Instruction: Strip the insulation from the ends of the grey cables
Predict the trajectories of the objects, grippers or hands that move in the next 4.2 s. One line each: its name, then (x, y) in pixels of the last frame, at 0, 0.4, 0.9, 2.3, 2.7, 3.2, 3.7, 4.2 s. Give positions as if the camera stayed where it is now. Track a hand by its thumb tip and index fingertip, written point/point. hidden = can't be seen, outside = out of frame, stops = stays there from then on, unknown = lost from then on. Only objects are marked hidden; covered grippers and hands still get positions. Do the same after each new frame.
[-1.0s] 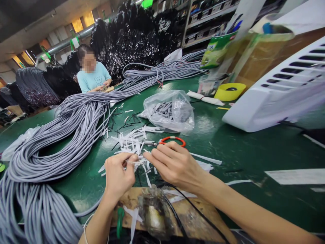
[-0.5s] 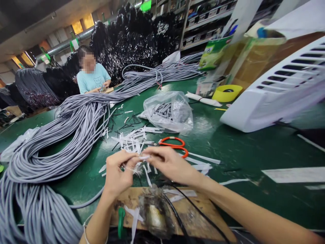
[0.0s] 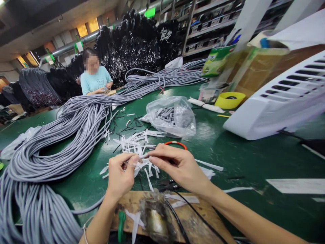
grey cable with exposed coloured wires: (138, 158) (142, 161) (136, 161) (137, 161) (135, 159) (138, 160) (134, 156) (131, 153)
small dark snips: (168, 160) (169, 158) hidden (166, 167) (166, 166) (166, 161) (156, 167) (162, 168)
left hand: (137, 155)/(143, 162) (141, 158)/(146, 164) (139, 155)/(142, 168) (139, 157)/(144, 162) (133, 151)/(134, 155) (142, 155)/(137, 157) (137, 156)/(137, 159) (130, 154)/(135, 157)
right hand: (149, 158)/(145, 159) (150, 155)/(149, 156) (161, 159)/(146, 156) (150, 167)/(152, 173) (153, 167)/(155, 175) (147, 161)/(139, 152) (139, 164)/(143, 176) (144, 163)/(150, 174)

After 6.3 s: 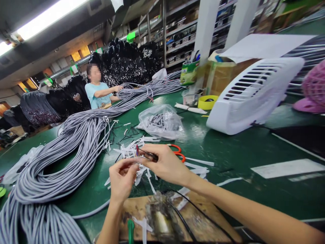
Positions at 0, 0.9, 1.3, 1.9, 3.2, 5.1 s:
orange-handled scissors: (174, 151) (174, 151) (174, 151) hidden (154, 170) (167, 158)
small dark snips: (148, 155) (147, 156) (151, 162) (157, 163) (156, 165) hidden
left hand: (140, 163)/(138, 163) (138, 160)/(138, 154) (133, 159)/(137, 163) (136, 163)/(133, 164) (134, 165)/(136, 164) unknown
right hand: (133, 156)/(147, 163) (141, 160)/(145, 165) (137, 157)/(148, 168) (153, 162)/(149, 159) (143, 168)/(141, 165) (172, 155)/(169, 153)

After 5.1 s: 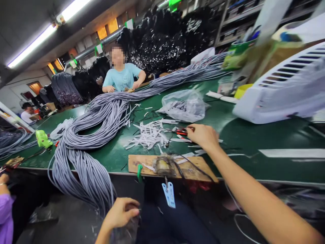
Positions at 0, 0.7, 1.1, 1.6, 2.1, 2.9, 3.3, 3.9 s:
orange-handled scissors: (182, 133) (179, 128) (180, 128) (182, 128) (183, 126) stops
right hand: (186, 129)/(185, 129) (180, 127)/(178, 128) (186, 128)/(181, 128) (186, 126)/(181, 128) stops

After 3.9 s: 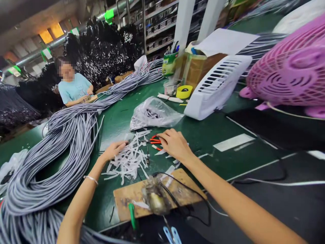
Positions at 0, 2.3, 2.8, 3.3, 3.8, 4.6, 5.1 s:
orange-handled scissors: (155, 141) (186, 137) stops
pile of white wrapping scraps: (129, 158) (134, 149) (133, 150) (134, 148) (123, 151) (134, 145) (137, 119)
clear plastic bag of scraps: (154, 114) (154, 114) (154, 114) (154, 114) (154, 114) (152, 114) (145, 112)
left hand: (124, 144)/(128, 142) (128, 169)/(119, 149) (131, 168)/(118, 142) (138, 161)/(125, 138) unknown

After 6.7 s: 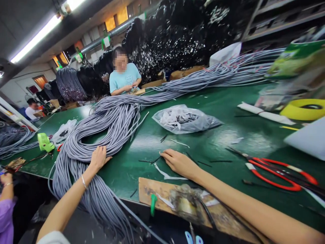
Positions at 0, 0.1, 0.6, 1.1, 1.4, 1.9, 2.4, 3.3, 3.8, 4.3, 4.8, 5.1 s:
grey cable with white-wrapped tip: (143, 119) (143, 119) (143, 126) (152, 151) (146, 150) (153, 145) (166, 151) (163, 156) (158, 150) (160, 153) (161, 155) (165, 155)
long thin black tubing: (237, 215) (237, 215) (237, 215) (237, 215) (237, 215) (237, 215) (239, 210) (231, 199) (223, 193) (216, 188) (209, 184) (210, 184)
left hand: (110, 156)/(107, 151) (108, 155)/(105, 153) (91, 155)/(95, 151) (77, 183)/(81, 169) (138, 156)/(142, 151) (156, 145)/(157, 145) (164, 150)/(168, 150) (163, 148)/(169, 155) (159, 145)/(162, 142) (160, 145)/(163, 142) (161, 146)/(167, 149) (161, 146)/(167, 148)
right hand: (165, 158)/(159, 157) (166, 158)/(160, 157) (167, 155)/(160, 154) (178, 155)/(174, 156) (240, 167)/(232, 168) (249, 174)/(248, 179) (179, 137)/(183, 136) (168, 139)/(168, 145) (172, 140)/(167, 142) (167, 144)/(165, 151) (165, 145)/(167, 155) (165, 145)/(166, 155)

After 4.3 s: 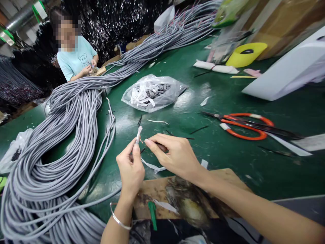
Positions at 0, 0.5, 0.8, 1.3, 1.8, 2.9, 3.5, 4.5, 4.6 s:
grey cable with white-wrapped tip: (138, 140) (139, 141) (142, 141) (141, 143) (145, 146) (138, 148) (141, 150) (132, 147) (134, 148)
long thin black tubing: (223, 187) (211, 181) (213, 181) (211, 186) (220, 203) (231, 199) (233, 199) (237, 200) (239, 200)
left hand: (139, 144)/(140, 136) (140, 144)/(147, 144) (140, 145)/(147, 143) (140, 149)/(151, 150) (140, 150)/(145, 148) (135, 152)/(139, 149) (139, 153)/(143, 150) (129, 149)/(138, 154) (131, 149)/(140, 155)
right hand: (146, 141)/(146, 148) (145, 143)/(150, 154) (145, 142)/(150, 155) (145, 147)/(144, 154) (147, 153)/(146, 162) (145, 151)/(146, 157) (146, 154)/(144, 158) (145, 149)/(145, 155) (145, 149)/(146, 154)

